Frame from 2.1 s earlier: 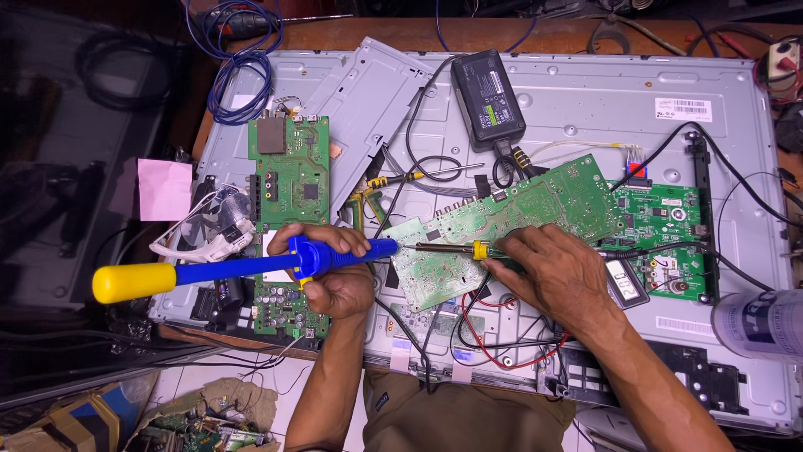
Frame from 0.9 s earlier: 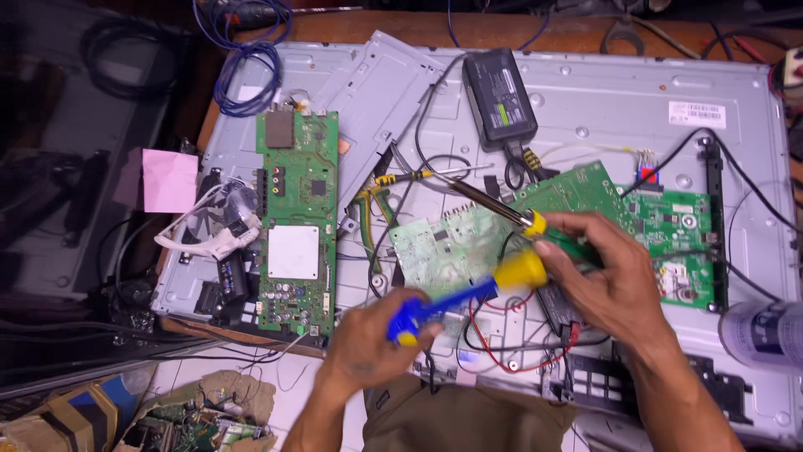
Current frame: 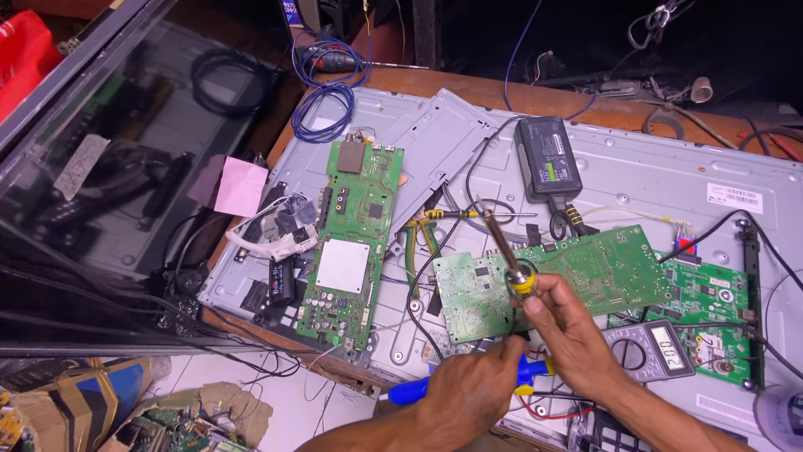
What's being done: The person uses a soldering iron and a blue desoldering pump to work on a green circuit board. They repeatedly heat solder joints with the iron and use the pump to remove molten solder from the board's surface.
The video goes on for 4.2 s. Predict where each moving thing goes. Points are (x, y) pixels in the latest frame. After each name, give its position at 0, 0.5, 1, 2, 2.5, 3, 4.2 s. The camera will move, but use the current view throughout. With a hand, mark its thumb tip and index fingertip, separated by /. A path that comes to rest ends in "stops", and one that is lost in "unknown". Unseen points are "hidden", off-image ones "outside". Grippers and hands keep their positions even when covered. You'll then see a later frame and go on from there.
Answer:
blue and yellow desoldering pump: (483, 380) (466, 365) (369, 241) (395, 219) (394, 221) (393, 223) (361, 245)
soldering iron with green and yellow handle: (522, 280) (587, 244) (543, 288) (531, 293) stops
left hand: (499, 370)/(507, 358) (470, 380)/(473, 356) (369, 264)/(370, 211) (390, 241)/(396, 195) (387, 243)/(393, 197) (386, 245)/(394, 198) (344, 263)/(363, 220)
right hand: (531, 304)/(518, 292) (593, 270)/(588, 259) (550, 302)/(559, 289) (542, 305)/(550, 294) stops

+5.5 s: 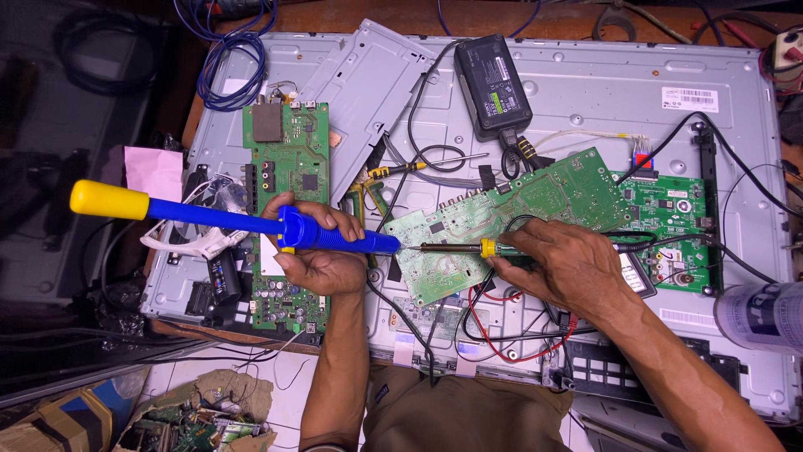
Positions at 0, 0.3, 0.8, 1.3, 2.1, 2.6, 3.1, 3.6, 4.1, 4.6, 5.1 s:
blue and yellow desoldering pump: (287, 229) (289, 228) (314, 222) (299, 261) (377, 225) (389, 226) (384, 225) (357, 212) stops
soldering iron with green and yellow handle: (488, 247) (487, 247) (487, 249) (515, 232) (523, 218) (535, 217) (542, 220) (541, 225) (520, 244) stops
long green circuit board with solder joints: (512, 217) (512, 217) (512, 217) (512, 217) (511, 221) (517, 222) (520, 221) (524, 210) stops
left hand: (272, 255)/(285, 199) (273, 254)/(286, 198) (302, 255)/(311, 190) (308, 300)/(295, 227) (402, 239)/(382, 216) (413, 256)/(390, 222) (417, 251)/(398, 220) (398, 232)/(379, 200) (407, 225)/(380, 201) stops
right hand: (500, 260)/(505, 246) (499, 259)/(505, 245) (499, 260)/(504, 245) (524, 248)/(532, 231) (525, 234)/(535, 217) (539, 232)/(550, 217) (545, 231)/(555, 216) (544, 237)/(554, 219) (524, 257)/(532, 237) stops

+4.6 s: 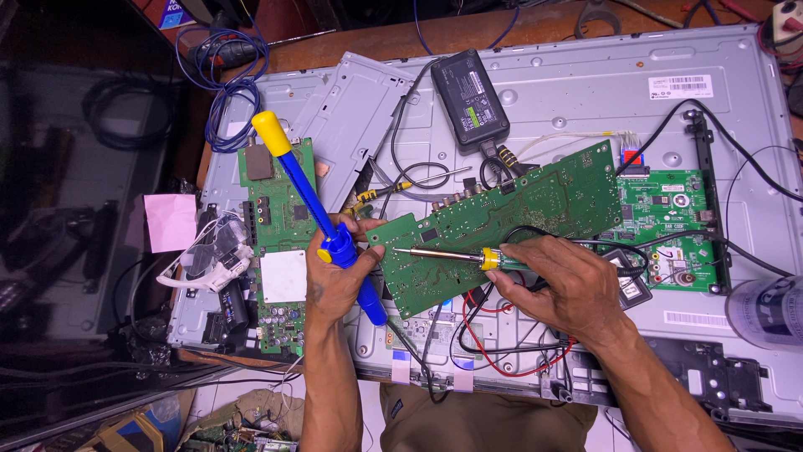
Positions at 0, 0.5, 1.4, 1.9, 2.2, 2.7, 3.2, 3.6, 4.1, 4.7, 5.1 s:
blue and yellow desoldering pump: (336, 240) (335, 239) (337, 239) (336, 234) (334, 233) (334, 232) (335, 236) (336, 236) (339, 237) (349, 235) (357, 239)
left hand: (383, 248)/(356, 231) (381, 246)/(355, 230) (381, 247)/(355, 230) (380, 245)/(358, 229) (376, 241)/(356, 227) (371, 239)/(357, 227) (372, 241)/(356, 229) (375, 244)/(356, 226) (377, 245)/(358, 227) (380, 250)/(366, 232) (385, 256)/(378, 236)

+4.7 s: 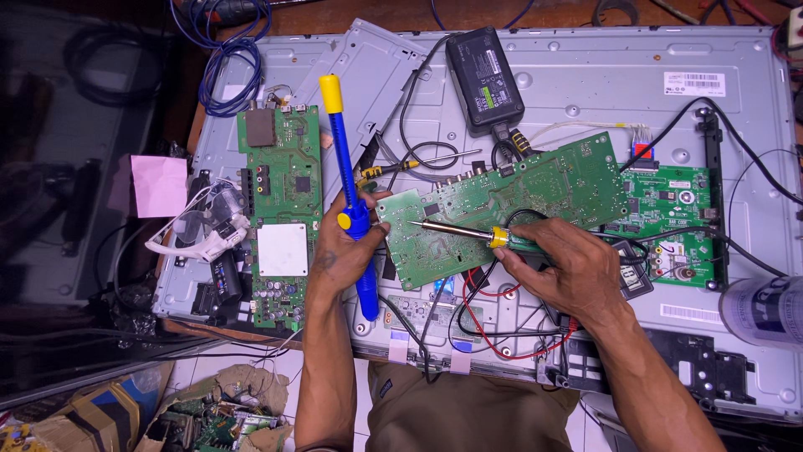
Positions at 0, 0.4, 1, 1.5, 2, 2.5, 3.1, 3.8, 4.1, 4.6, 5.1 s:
blue and yellow desoldering pump: (355, 211) (363, 216) (336, 230) (303, 273) (322, 251) (327, 257) (345, 267) (461, 337) (472, 368) (469, 357) (463, 358)
soldering iron with green and yellow handle: (498, 237) (496, 237) (498, 234) (495, 234) (495, 234) (494, 234) (492, 231) (605, 253) (582, 246) (503, 228) (459, 240)
left hand: (386, 229)/(373, 208) (391, 235)/(386, 214) (369, 236)/(359, 218) (340, 251)/(328, 249) (358, 235)/(351, 238) (363, 241)/(351, 241) (388, 249)/(372, 244) (441, 323)/(460, 303) (437, 355)/(454, 347) (442, 352)/(462, 343) (451, 374)/(470, 333)
right hand: (502, 248)/(511, 233) (501, 248)/(508, 235) (502, 245)/(510, 231) (499, 246)/(507, 232) (498, 245)/(505, 230) (497, 245)/(506, 230) (496, 244)/(501, 225) (605, 277)/(591, 251) (586, 268)/(574, 250) (506, 254)/(500, 242) (469, 265)/(463, 261)

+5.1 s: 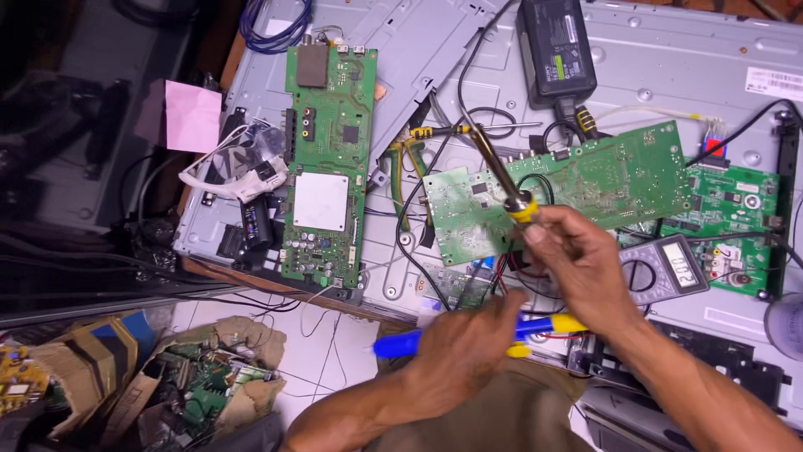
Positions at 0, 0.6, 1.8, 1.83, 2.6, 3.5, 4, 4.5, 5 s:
blue and yellow desoldering pump: (502, 331) (419, 323) (375, 215) (376, 199) (390, 135) stops
soldering iron with green and yellow handle: (523, 208) (599, 193) (545, 219) (543, 220) stops
left hand: (486, 346)/(513, 307) (416, 341)/(412, 319) (397, 249)/(394, 193) (394, 233)/(394, 181) (391, 162)/(386, 93) (380, 169)/(389, 96) stops
right hand: (530, 236)/(523, 232) (600, 217)/(592, 206) (559, 238)/(562, 217) (559, 240)/(562, 220) (552, 247)/(554, 232) (550, 245)/(553, 234) (550, 242)/(553, 231) stops

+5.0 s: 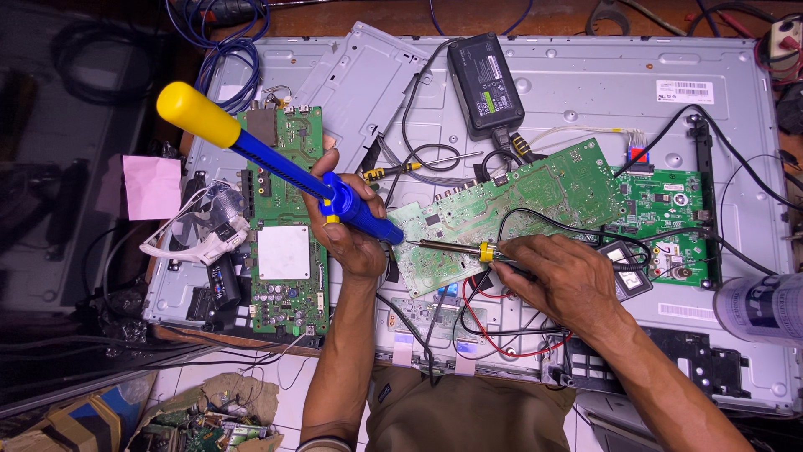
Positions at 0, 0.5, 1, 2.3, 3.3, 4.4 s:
left hand: (326, 226)/(329, 157) (325, 227)/(329, 158) (316, 235)/(328, 163) (316, 236)/(329, 163) (321, 237)/(329, 166) (310, 244)/(316, 170)
right hand: (500, 265)/(499, 253) (501, 265)/(501, 250) (500, 264)/(501, 252) (501, 266)/(502, 253) (499, 273)/(504, 264) (496, 285)/(497, 269)

